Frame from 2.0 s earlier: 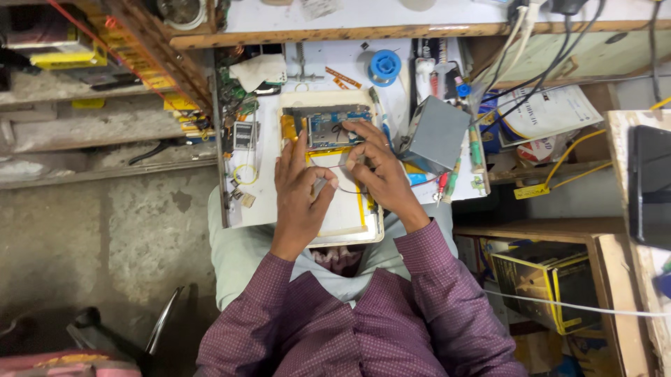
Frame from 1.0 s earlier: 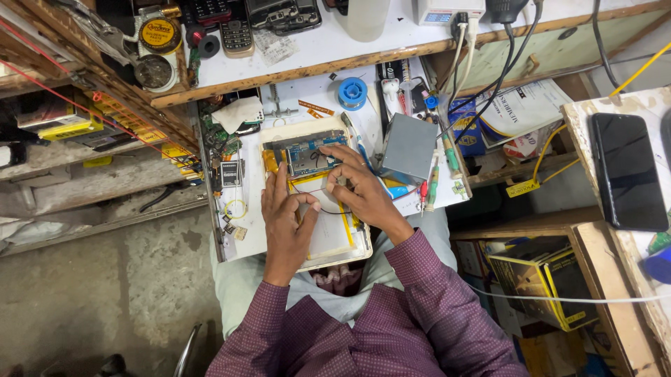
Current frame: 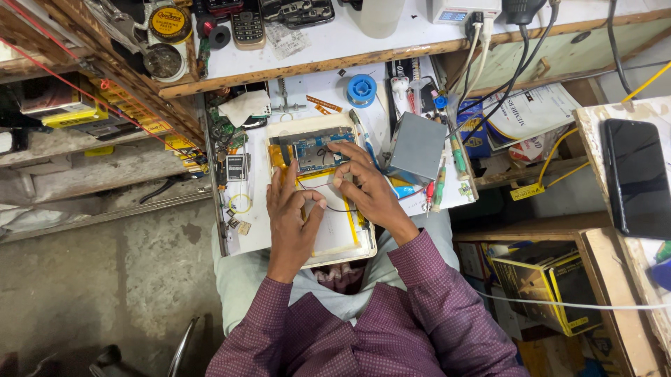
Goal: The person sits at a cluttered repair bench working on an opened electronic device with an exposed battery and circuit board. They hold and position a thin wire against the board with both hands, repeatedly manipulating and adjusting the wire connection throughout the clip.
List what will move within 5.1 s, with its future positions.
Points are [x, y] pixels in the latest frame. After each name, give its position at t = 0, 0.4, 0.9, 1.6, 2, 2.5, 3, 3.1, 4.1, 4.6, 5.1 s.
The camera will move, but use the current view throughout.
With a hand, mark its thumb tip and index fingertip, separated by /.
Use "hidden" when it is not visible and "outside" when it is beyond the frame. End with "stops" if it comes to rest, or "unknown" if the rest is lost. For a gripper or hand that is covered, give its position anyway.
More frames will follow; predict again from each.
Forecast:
thin red and black wire: [340, 210] [338, 230] [336, 244] [326, 261] [315, 263] [300, 262] [293, 262] [293, 262] [284, 261] stops
left hand: [322, 202]/[319, 201] [322, 223]/[319, 221] [320, 237]/[317, 234] [312, 253]/[310, 252] [298, 259]/[294, 257] [288, 257]/[285, 253] [282, 257]/[279, 252] [280, 257]/[277, 252] [274, 259]/[269, 254] stops
right hand: [337, 184]/[339, 181] [336, 202]/[337, 199] [330, 218]/[334, 215] [321, 235]/[322, 227] [312, 236]/[313, 229] [296, 247]/[294, 237] [295, 249]/[288, 239] [294, 250]/[288, 237] [286, 250]/[286, 243] stops

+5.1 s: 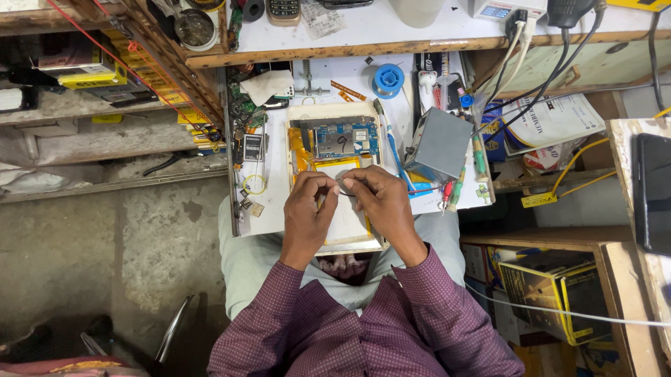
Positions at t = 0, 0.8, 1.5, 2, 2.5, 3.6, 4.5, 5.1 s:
right hand: [347, 183]/[345, 178] [345, 176]/[347, 173] [353, 174]/[350, 174] [353, 170]/[349, 170] [352, 173]/[348, 173] stops

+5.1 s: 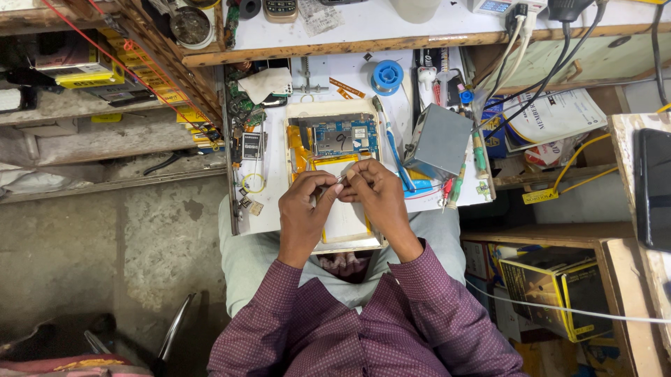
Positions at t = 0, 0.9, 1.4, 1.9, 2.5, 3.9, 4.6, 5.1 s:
thin red and black wire: [344, 184] [342, 187] [344, 198] [347, 196] [350, 200] stops
left hand: [338, 187]/[332, 181] [331, 189]/[330, 183] [333, 197]/[332, 191] [333, 195]/[332, 188] [338, 202]/[337, 197] [346, 205]/[343, 202] stops
right hand: [351, 173]/[348, 172] [349, 175]/[349, 173] [349, 183]/[351, 178] [351, 177]/[355, 173] [353, 182]/[358, 177] [360, 185]/[365, 180] stops

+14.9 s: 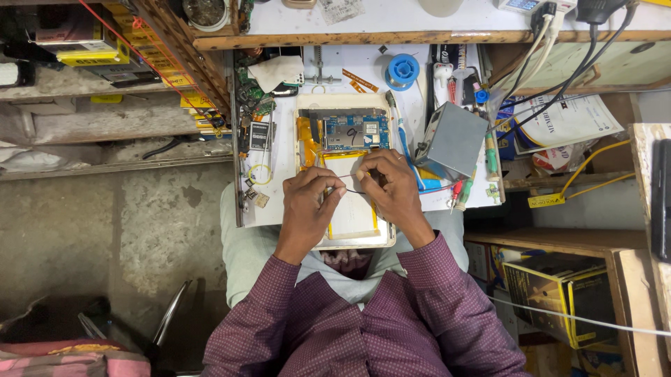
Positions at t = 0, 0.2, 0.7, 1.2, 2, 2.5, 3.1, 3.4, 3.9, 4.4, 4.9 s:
thin red and black wire: [353, 191] [353, 191] [353, 191] [355, 190] [357, 182] [358, 183] [360, 182] [361, 180] stops
left hand: [345, 192]/[342, 189] [344, 192]/[341, 189] [344, 192]/[341, 189] [344, 190]/[342, 188] [346, 182]/[343, 179] [347, 183]/[345, 181] [349, 182]/[346, 179] [351, 180]/[348, 178] [352, 180]/[350, 178] [354, 178]/[351, 176] [355, 174]/[354, 174]
right hand: [361, 176]/[364, 171] [361, 175]/[364, 170] [360, 175]/[364, 171] [361, 174]/[364, 169] [362, 164]/[366, 160] [364, 169]/[367, 164] [365, 169]/[368, 163] [368, 166]/[370, 161] stops

